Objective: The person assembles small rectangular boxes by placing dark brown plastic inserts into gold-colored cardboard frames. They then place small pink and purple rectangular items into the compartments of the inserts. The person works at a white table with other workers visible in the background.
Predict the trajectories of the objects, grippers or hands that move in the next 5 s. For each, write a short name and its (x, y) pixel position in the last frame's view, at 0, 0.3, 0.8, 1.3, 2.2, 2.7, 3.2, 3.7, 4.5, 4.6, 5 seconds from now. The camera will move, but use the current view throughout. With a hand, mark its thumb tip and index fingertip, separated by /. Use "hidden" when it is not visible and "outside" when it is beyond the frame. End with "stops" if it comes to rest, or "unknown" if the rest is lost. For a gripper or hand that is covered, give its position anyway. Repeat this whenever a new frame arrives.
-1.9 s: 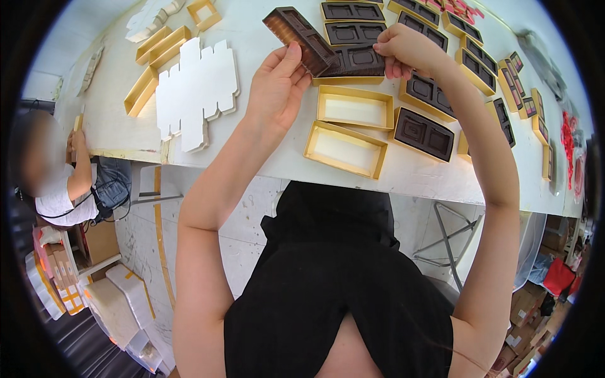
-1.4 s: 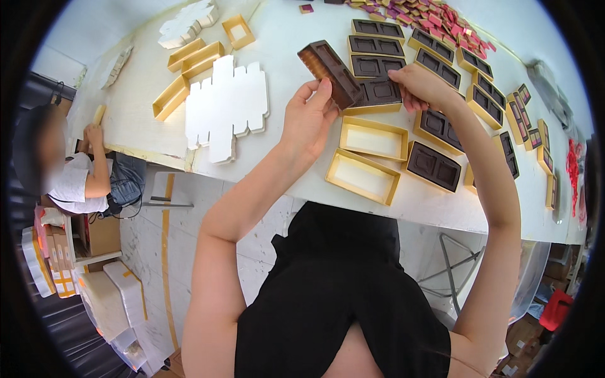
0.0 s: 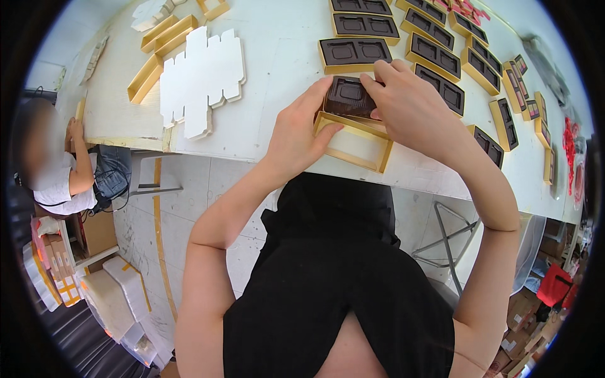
dark brown plastic insert: (359, 98) (359, 94) (359, 94) (357, 87) (354, 84) (352, 91) (355, 86) (357, 80) stops
dark brown plastic insert: hidden hidden hidden hidden hidden outside (403, 92) (357, 119) (345, 122) stops
gold cardboard box: (357, 112) (358, 105) (359, 104) (356, 95) (351, 93) (343, 103) (349, 94) (357, 83) stops
gold cardboard box: (354, 144) (354, 144) (354, 144) (354, 144) (354, 144) (354, 144) (354, 144) (356, 123) (344, 125) stops
left hand: (338, 126)/(334, 79) (330, 117)/(332, 72) (337, 118)/(335, 96) (330, 111)/(332, 90) (330, 106)/(330, 86) outside (346, 119)/(371, 75) (333, 149)/(343, 97) (324, 150)/(328, 120) (323, 151)/(326, 120) (316, 144)/(320, 112)
right hand: (385, 105)/(379, 89) (390, 99)/(379, 86) (379, 113)/(362, 83) (388, 99)/(386, 91) (356, 138)/(366, 81) (375, 123)/(365, 95) (404, 140)/(412, 63) (368, 145)/(360, 100) (367, 141)/(360, 112) (373, 141)/(362, 116) (363, 153)/(359, 122)

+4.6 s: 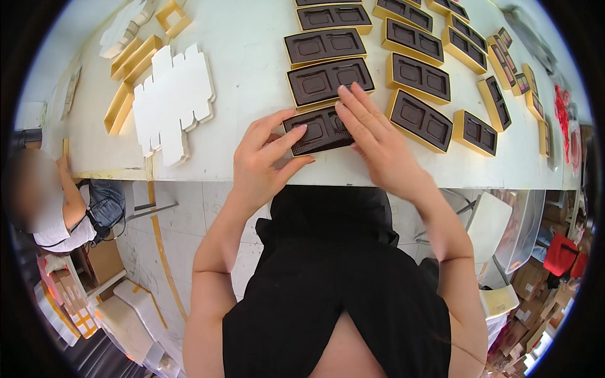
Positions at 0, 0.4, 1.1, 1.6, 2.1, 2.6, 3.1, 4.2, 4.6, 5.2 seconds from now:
dark brown plastic insert: (330, 81) (330, 81) (334, 73) (311, 102) stops
dark brown plastic insert: (322, 129) (320, 125) (355, 120) (347, 119) stops
gold cardboard box: (330, 85) (330, 85) (335, 76) (311, 103) stops
gold cardboard box: (322, 131) (320, 127) (354, 121) (347, 121) stops
gold box with brown insert: (446, 6) (446, 6) (446, 6) (446, 6) (431, 9) (408, 5) stops
gold box with brown insert: (466, 32) (466, 32) (466, 32) (466, 32) (453, 35) (432, 33) stops
gold box with brown insert: (465, 50) (465, 50) (465, 50) (465, 50) (417, 49) (398, 52) (403, 48) (409, 40) (410, 37) (414, 32)
gold box with brown insert: (494, 103) (494, 103) (494, 103) (491, 89) (463, 78) stops
gold box with brown insert: (475, 133) (475, 133) (475, 133) (470, 133) (459, 111) stops
pink and gold packet: hidden hidden hidden hidden hidden outside (448, 10) stops
pink and gold packet: hidden hidden hidden hidden hidden hidden (451, 8) (451, 8) (443, 0) outside
left hand: (305, 159)/(304, 127) (297, 152)/(296, 120) (360, 159)/(382, 99) (429, 90)/(447, 38) (434, 48)/(445, 32) (413, 53)/(420, 30) (417, 50)/(426, 28) (415, 50)/(425, 28) (416, 53)/(421, 31) (419, 53)/(421, 32)
right hand: (355, 142)/(340, 118) (347, 155)/(338, 124) (410, 167)/(420, 122) (470, 126)/(491, 100) (476, 64)/(477, 51) outside (442, 25)/(434, 20) (454, 18)/(450, 1) outside outside

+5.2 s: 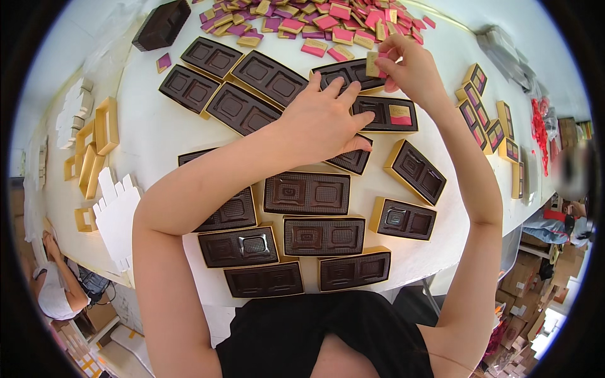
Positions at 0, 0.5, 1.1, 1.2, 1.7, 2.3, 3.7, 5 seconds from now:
gold box with brown insert: (348, 76) (347, 77) (348, 77) (350, 76) (357, 74) (358, 72) (440, 98) (440, 98)
gold box with brown insert: (383, 114) (385, 120) (386, 117) (386, 116) (389, 115) (389, 115) (368, 101) (358, 89)
pink and gold packet: (376, 65) (365, 71) (362, 73) (366, 68) stops
purple and gold packet: hidden hidden hidden hidden outside (351, 71) stops
left hand: (363, 148)/(368, 115) (365, 148)/(368, 116) (365, 144)/(366, 113) (366, 143)/(368, 113) (361, 145)/(346, 96) (363, 134)/(340, 89) (357, 144)/(352, 123) (353, 135)/(347, 115)
right hand: (376, 58)/(380, 60) (384, 100)/(371, 72) (388, 82)/(365, 67) (367, 28)/(354, 24) outside (367, 68)/(364, 55) (384, 36)/(378, 28) (376, 78)/(375, 71)

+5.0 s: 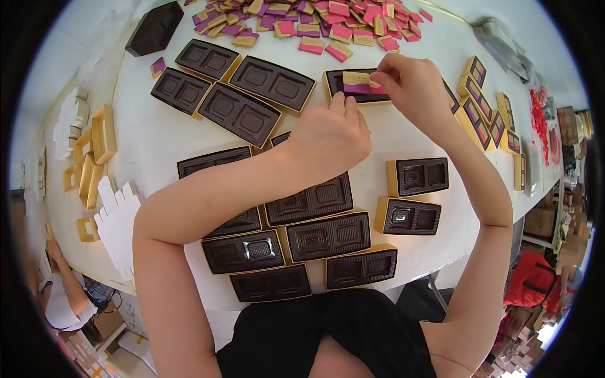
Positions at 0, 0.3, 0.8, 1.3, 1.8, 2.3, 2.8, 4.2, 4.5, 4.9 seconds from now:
gold box with brown insert: (448, 96) (448, 96) (447, 82) (478, 63) stops
gold box with brown insert: (359, 86) (361, 86) (427, 96) (468, 68) stops
gold box with brown insert: (284, 142) (284, 142) (284, 142) (284, 142) (284, 142) (284, 142) (284, 142) (284, 142) (284, 142) (296, 132)
gold box with brown insert: (419, 177) (419, 177) (419, 177) (419, 177) (373, 106) (375, 106) (373, 106) (373, 99) (373, 100) (395, 94)
pink and gold packet: (378, 86) (424, 78) (455, 75) (471, 74) hidden hidden hidden hidden hidden hidden
purple and gold packet: (350, 68) (350, 68) (434, 72) hidden hidden hidden hidden hidden hidden hidden
purple and gold packet: (356, 82) (345, 86) (418, 87) (465, 60) hidden hidden hidden hidden hidden hidden
pink and gold packet: hidden hidden hidden hidden (412, 17) (398, 97) (385, 105) (471, 94) stops
purple and gold packet: hidden hidden hidden hidden hidden hidden hidden (375, 89) (457, 82) (457, 82)
left hand: (355, 133)/(348, 113) (352, 135)/(345, 114) (352, 141)/(346, 122) (381, 187)/(409, 158) (361, 145)/(360, 114) (356, 138)/(361, 113) (355, 138)/(359, 112) (349, 145)/(349, 126) (349, 143)/(348, 125) (355, 150)/(339, 123)
right hand: (377, 75)/(374, 67) (370, 108)/(349, 81) (421, 116)/(426, 87) (462, 71)/(469, 57) (416, 21)/(414, 11) (403, 89)/(397, 82) (392, 134)/(388, 109) (373, 83)/(372, 79) (368, 94)/(371, 82) (398, 116)/(387, 87)

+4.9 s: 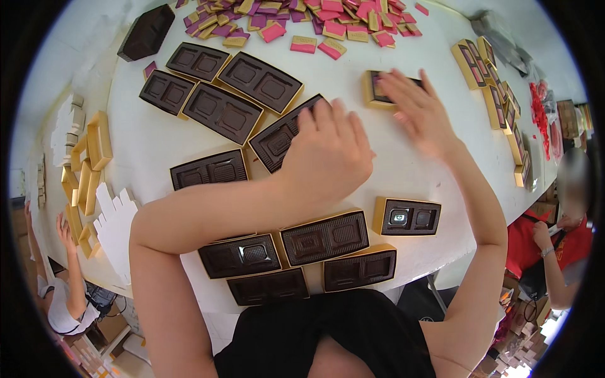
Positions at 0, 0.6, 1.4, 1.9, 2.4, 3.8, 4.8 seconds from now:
gold box with brown insert: (288, 133) (338, 101) (330, 102) (348, 98) (359, 99) (354, 79) (353, 76)
gold box with brown insert: (392, 90) (461, 84) stops
gold box with brown insert: (408, 216) (408, 216) (408, 216) (408, 216) (380, 129) (374, 115) (375, 114)
pink and gold packet: (332, 49) (333, 45) (349, 100) (369, 82) stops
pink and gold packet: hidden hidden hidden (355, 28) (425, 155) (390, 112) (390, 112)
purple and gold packet: hidden hidden hidden hidden hidden (285, 23) (341, 77)
left hand: (351, 150)/(334, 122) (345, 161)/(344, 127) (324, 147)/(330, 139) (340, 143)/(345, 132) (361, 189)/(367, 160) (356, 142)/(351, 110) (339, 138)/(341, 114)
right hand: (395, 113)/(383, 83) (337, 49)/(337, 36) (363, 124)/(354, 96) (339, 42)/(331, 30) (433, 164)/(429, 149) (298, 26)/(285, 11) (257, 12)/(246, 6)

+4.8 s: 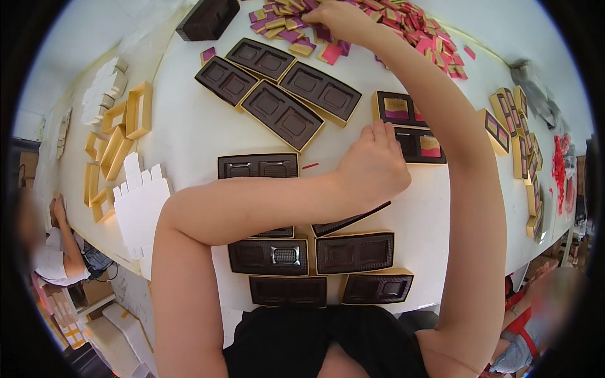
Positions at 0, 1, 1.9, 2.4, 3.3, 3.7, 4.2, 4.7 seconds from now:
gold box with brown insert: (320, 92) (320, 92) (333, 92) (355, 92) stops
gold box with brown insert: (282, 115) (282, 115) (301, 120) (349, 128) (354, 127) (358, 135) (351, 126) (335, 129)
purple and gold packet: (308, 17) (396, 141) hidden hidden hidden hidden hidden hidden
pink and gold packet: hidden (434, 77) (434, 77) (384, 68) (370, 89) (370, 89) hidden hidden
purple and gold packet: hidden hidden hidden hidden (346, 43) (351, 65) (345, 92) (331, 91)
left hand: (380, 162)/(386, 141) (378, 164)/(377, 152) (310, 135)/(332, 93) (339, 122)/(343, 87) (345, 118)/(335, 99) (346, 119)/(322, 101) (344, 117)/(321, 99) (338, 112)/(315, 55)
right hand: (320, 26)/(310, 18) (415, 152)/(407, 146) (453, 93)/(451, 80) (389, 70)/(383, 64) (349, 46)/(331, 27) (351, 51)/(336, 53) (354, 81)/(356, 74) (325, 133)/(334, 87)

